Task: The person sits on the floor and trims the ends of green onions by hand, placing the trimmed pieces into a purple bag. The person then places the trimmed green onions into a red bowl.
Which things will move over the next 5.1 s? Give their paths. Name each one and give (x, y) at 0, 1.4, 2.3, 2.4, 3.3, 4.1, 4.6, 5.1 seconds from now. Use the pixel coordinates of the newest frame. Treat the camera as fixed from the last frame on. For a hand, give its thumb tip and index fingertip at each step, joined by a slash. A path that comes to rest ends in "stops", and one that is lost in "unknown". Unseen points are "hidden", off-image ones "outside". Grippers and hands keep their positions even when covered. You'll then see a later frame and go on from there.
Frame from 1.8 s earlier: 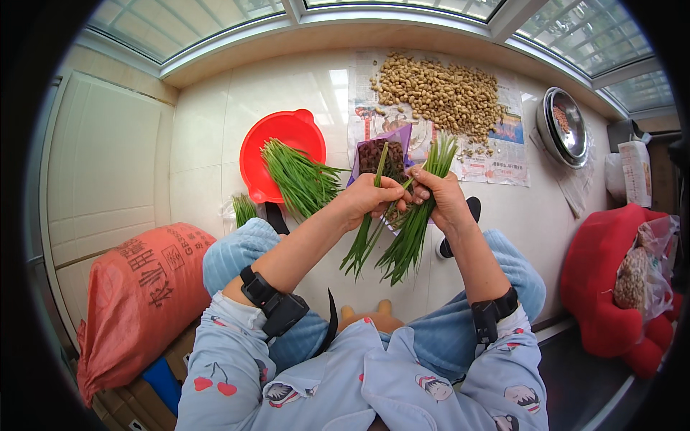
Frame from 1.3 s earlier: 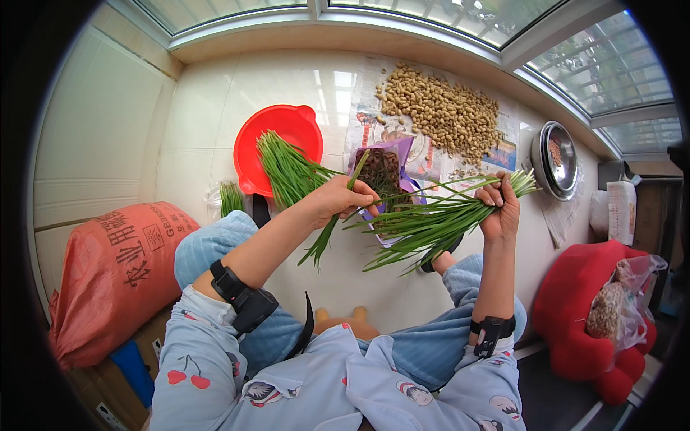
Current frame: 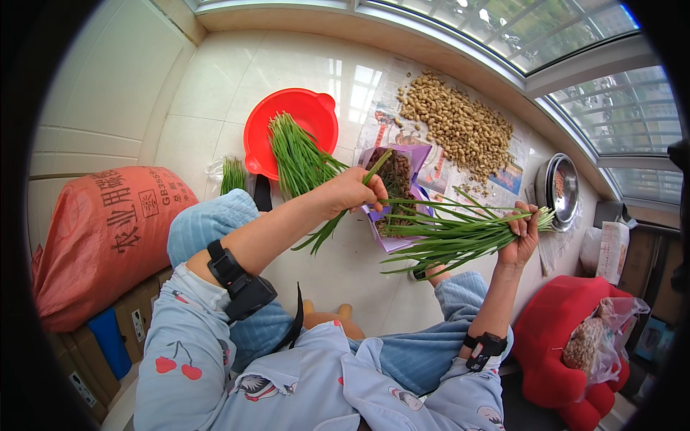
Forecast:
large bunch of green onions: (474, 230) (470, 230) (472, 217) (472, 217) (470, 215) (460, 236) (434, 222) (431, 230)
few loose green onion stalks: (346, 205) (360, 204) (350, 202) (350, 202) (352, 202) (370, 206) (378, 221) (374, 210)
left hand: (373, 202)/(382, 201) (391, 203)/(398, 202) (383, 201)/(383, 195) (382, 202)/(384, 197) (382, 206)/(384, 201) (390, 203)/(401, 198) (416, 197)/(418, 212) (411, 198)/(408, 202)
right hand: (540, 211)/(534, 211) (540, 212)/(535, 212) (537, 214)/(532, 212) (537, 214)/(532, 213) (533, 214)/(528, 212) (493, 193)/(487, 197) (426, 188)/(427, 192) (432, 188)/(433, 196)

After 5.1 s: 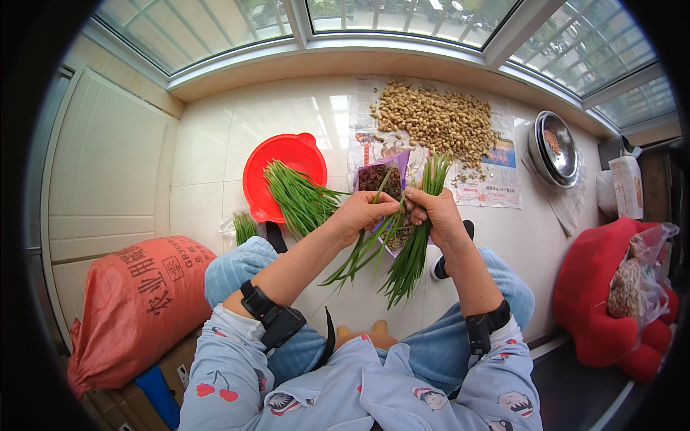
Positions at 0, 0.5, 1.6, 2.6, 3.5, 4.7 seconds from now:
right hand: (410, 188)/(414, 195) (406, 195)/(406, 194) (401, 199)/(403, 197) (419, 184)/(420, 190) (401, 201)/(404, 207) (416, 190)/(417, 198)

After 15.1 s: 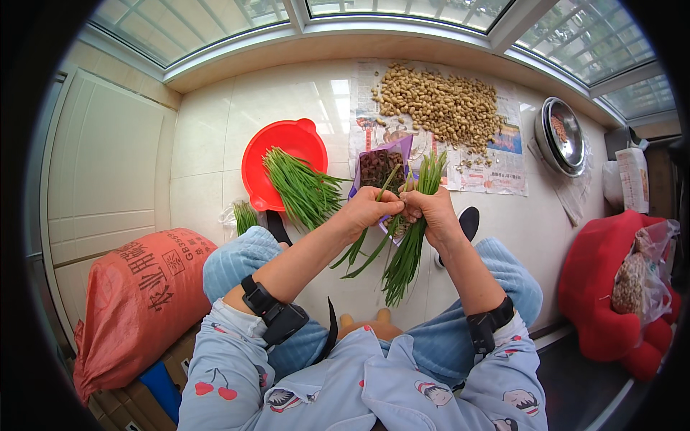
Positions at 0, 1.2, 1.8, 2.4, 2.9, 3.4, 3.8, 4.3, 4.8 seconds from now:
large bunch of green onions: (416, 224) (432, 216) (461, 209) (459, 204) (463, 201) (464, 207) (464, 209) (462, 202) (463, 198)
few loose green onion stalks: (368, 217) (366, 222) (350, 223) (361, 229) (362, 222) (353, 210) (353, 211) (353, 209) (372, 222)
left hand: (403, 204)/(402, 210) (401, 198)/(405, 213) (385, 212)/(391, 220) (398, 225)/(401, 221) (390, 216)/(395, 212) (383, 194)/(386, 189) (384, 193)/(386, 189) (382, 194)/(385, 190) (408, 219)/(412, 215)
right hand: (406, 193)/(405, 193) (431, 173)/(428, 174) (499, 161)/(494, 161) (504, 160)/(497, 159) (516, 163)/(510, 163) (529, 164)/(522, 164) (530, 164)/(523, 164) (533, 165)/(527, 167) (525, 164)/(519, 165)

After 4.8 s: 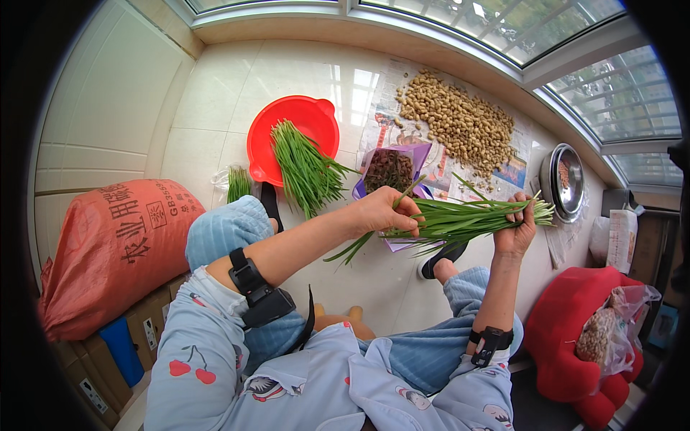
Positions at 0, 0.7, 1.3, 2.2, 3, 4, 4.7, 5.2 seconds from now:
large bunch of green onions: (469, 218) (474, 215) (475, 226) (445, 228) (439, 229) (431, 228) (441, 231) (447, 228)
few loose green onion stalks: (379, 220) (371, 210) (374, 215) (383, 225) (378, 228) (380, 229) (392, 225) (389, 228)
left hand: (417, 226)/(421, 223) (392, 212)/(401, 212) (397, 212)/(408, 204) (405, 208)/(412, 205) (411, 211)/(415, 209) stops
right hand: (535, 201)/(529, 200) (543, 202)/(539, 201) (513, 189)/(506, 187) (441, 182)/(443, 190) (437, 185)/(436, 189) (427, 193)/(426, 194) (435, 192)/(433, 198) (446, 190)/(445, 194)

